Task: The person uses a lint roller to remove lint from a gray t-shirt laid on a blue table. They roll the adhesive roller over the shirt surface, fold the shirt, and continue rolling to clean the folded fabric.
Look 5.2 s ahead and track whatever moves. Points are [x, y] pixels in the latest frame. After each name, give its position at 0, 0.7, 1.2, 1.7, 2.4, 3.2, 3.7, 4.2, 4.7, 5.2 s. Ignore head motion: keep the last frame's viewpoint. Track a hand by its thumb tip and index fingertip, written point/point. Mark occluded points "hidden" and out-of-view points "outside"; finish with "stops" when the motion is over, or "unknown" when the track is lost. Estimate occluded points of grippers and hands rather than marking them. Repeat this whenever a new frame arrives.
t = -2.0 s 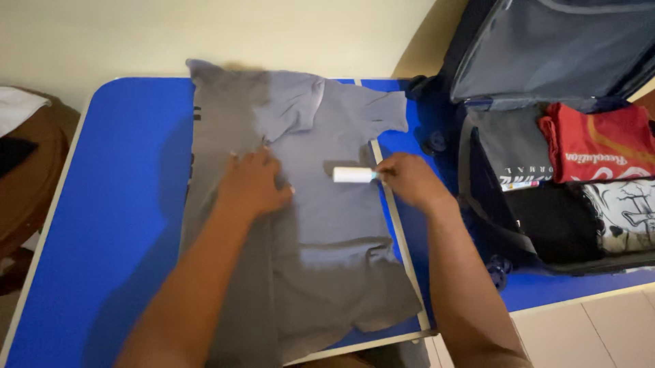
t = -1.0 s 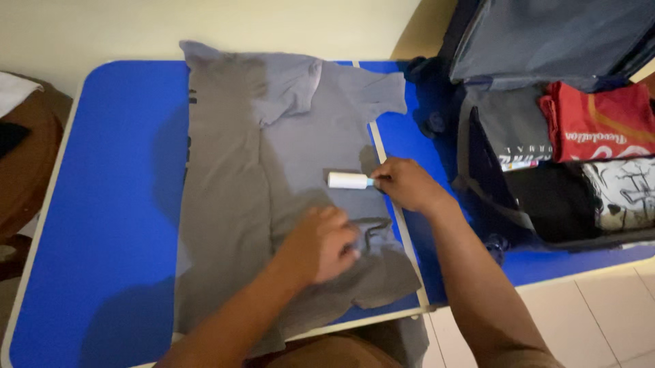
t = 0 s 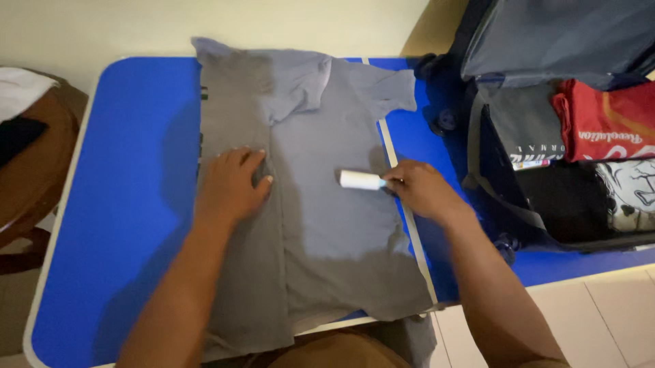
white lint roller with blue handle: [366, 181] [340, 170] [304, 164] [304, 163] [307, 196] [309, 213] [302, 174] [308, 128] [304, 100] [313, 82]
left hand: [269, 178]/[261, 151] [268, 180]/[258, 151] [266, 178]/[262, 152] [263, 176]/[259, 148] [277, 185]/[262, 150] [274, 191]/[262, 158] [271, 167]/[257, 151] [277, 149]/[268, 147] [279, 144]/[272, 120] [279, 145]/[270, 119]
right hand: [388, 185]/[385, 180] [364, 175]/[359, 171] [331, 162]/[326, 159] [328, 171]/[325, 167] [336, 200]/[329, 194] [337, 211]/[330, 209] [324, 178]/[321, 172] [328, 138]/[325, 131] [323, 111]/[317, 100] [330, 97]/[329, 94]

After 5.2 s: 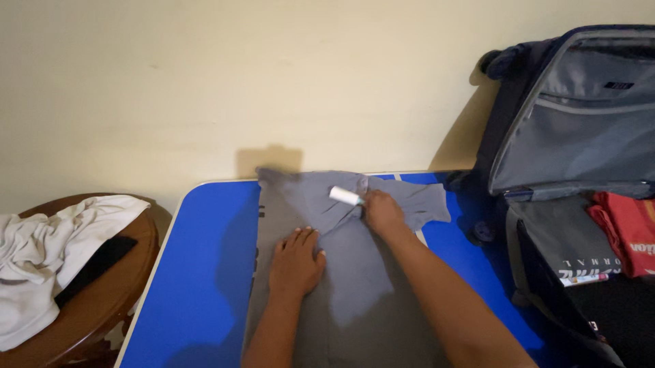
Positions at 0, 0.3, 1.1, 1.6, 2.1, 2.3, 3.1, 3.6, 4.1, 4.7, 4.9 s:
gray t-shirt: [340, 276] [340, 276] [340, 276] [340, 276] [340, 276] [340, 276] [338, 285] [320, 287] [314, 284] [311, 279] [313, 278]
white lint roller with blue handle: [349, 197] [348, 192] [322, 184] [372, 202] [467, 236] [460, 236] stops
left hand: [321, 254]/[314, 231] [322, 253]/[312, 227] [325, 251]/[310, 225] [326, 253]/[310, 226] [397, 252]/[377, 224] [428, 264]/[417, 249] outside [385, 360]/[378, 336] [359, 247]/[354, 249] [321, 252]/[313, 255] [319, 253]/[311, 255]
right hand: [365, 206]/[364, 203] [363, 201]/[361, 195] [336, 192]/[335, 186] [386, 211]/[386, 209] [476, 255]/[480, 255] [468, 250]/[474, 245] [415, 195]/[421, 195] [366, 169]/[375, 162] [352, 191]/[355, 178] [300, 166]/[296, 161] [314, 183]/[308, 179]

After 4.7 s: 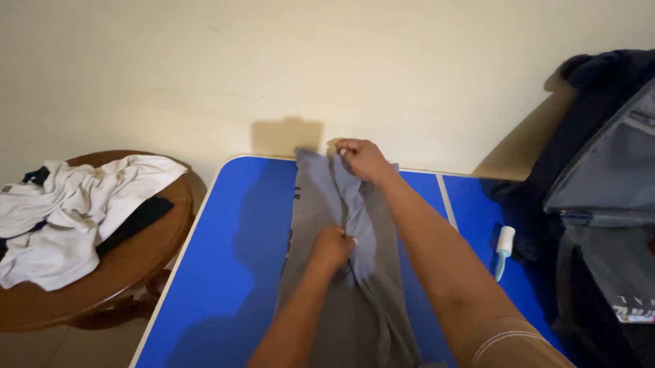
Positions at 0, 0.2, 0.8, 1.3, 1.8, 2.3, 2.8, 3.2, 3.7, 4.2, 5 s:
gray t-shirt: [346, 266] [347, 265] [345, 266] [346, 250] [350, 254] [353, 242] [345, 241] [345, 287] [345, 287] [346, 300] [337, 299]
left hand: [355, 240]/[345, 242] [352, 241]/[343, 242] [344, 239]/[334, 235] [311, 195]/[311, 198] [341, 219]/[337, 200] [342, 214]/[334, 197] [337, 224]/[323, 194] [339, 236]/[327, 205] [356, 266]/[340, 228] [353, 274]/[346, 240] [355, 291]/[356, 287]
right hand: [346, 151]/[342, 145] [356, 170]/[350, 165] [344, 183]/[342, 177] [356, 164]/[361, 163] [360, 193]/[359, 190] [351, 172]/[350, 164] [330, 194]/[337, 170] [358, 207]/[361, 195] [349, 236]/[356, 206] [373, 266]/[375, 248] outside/[388, 366]

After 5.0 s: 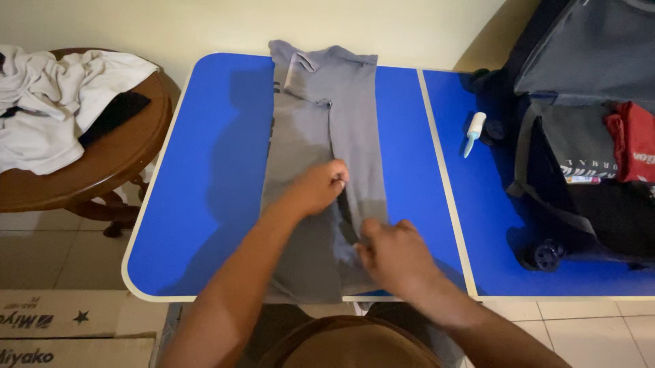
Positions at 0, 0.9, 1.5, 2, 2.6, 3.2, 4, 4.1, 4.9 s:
gray t-shirt: [325, 172] [327, 183] [330, 177] [329, 170] [329, 172] [343, 185] stops
left hand: [342, 184]/[343, 182] [317, 121]/[315, 116] [309, 94]/[307, 99] [305, 68]/[305, 65] [290, 51]/[284, 44] [324, 121]/[314, 94] [325, 194]/[320, 155] [326, 209]/[319, 167] [357, 244]/[344, 190]
right hand: [362, 250]/[372, 239] [342, 169]/[341, 151] [324, 148]/[330, 124] [348, 128]/[351, 110] [345, 115]/[351, 94] [339, 121]/[352, 94] [342, 178]/[344, 145] [341, 188]/[343, 154] [360, 181]/[365, 148]

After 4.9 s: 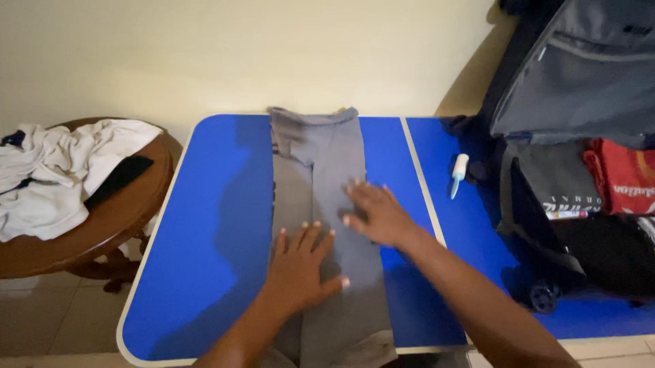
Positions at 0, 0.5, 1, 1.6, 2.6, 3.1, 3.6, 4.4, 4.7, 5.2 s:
white lint roller with blue handle: [458, 173] [458, 173] [458, 173] [458, 173] [474, 166] [387, 142] [378, 120] [378, 127] [376, 128] [376, 118]
left hand: [346, 285]/[331, 232] [369, 296]/[355, 236] [329, 172]/[322, 157] [317, 134]/[303, 115] [370, 186]/[361, 162] [327, 181]/[316, 159] [325, 171]/[316, 152] [321, 168]/[312, 148] stops
right hand: [347, 221]/[350, 189] [347, 192]/[360, 162] [346, 155]/[348, 138] [350, 137]/[352, 120] [471, 189]/[474, 176] [411, 158]/[406, 148] [398, 129]/[392, 123] [396, 131]/[393, 127] [395, 133]/[394, 130] [396, 125]/[394, 122]

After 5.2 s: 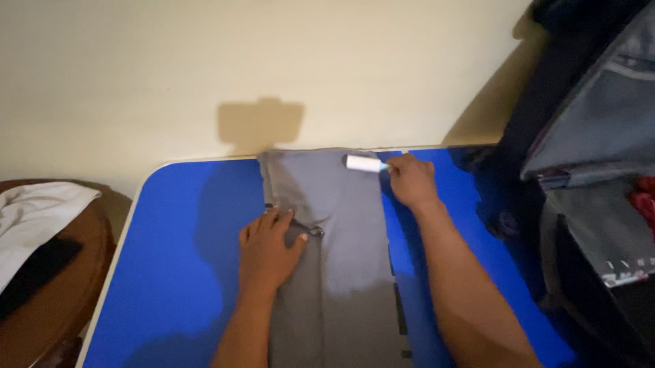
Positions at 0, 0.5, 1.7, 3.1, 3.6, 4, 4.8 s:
white lint roller with blue handle: [368, 165] [342, 181] [317, 170] [299, 181] [313, 176] [306, 187] [306, 194]
right hand: [392, 171]/[389, 166] [364, 183]/[357, 176] [338, 176]/[334, 171] [321, 184]/[316, 177] [334, 179]/[331, 171] [328, 193]/[325, 188] [329, 197]/[325, 194]

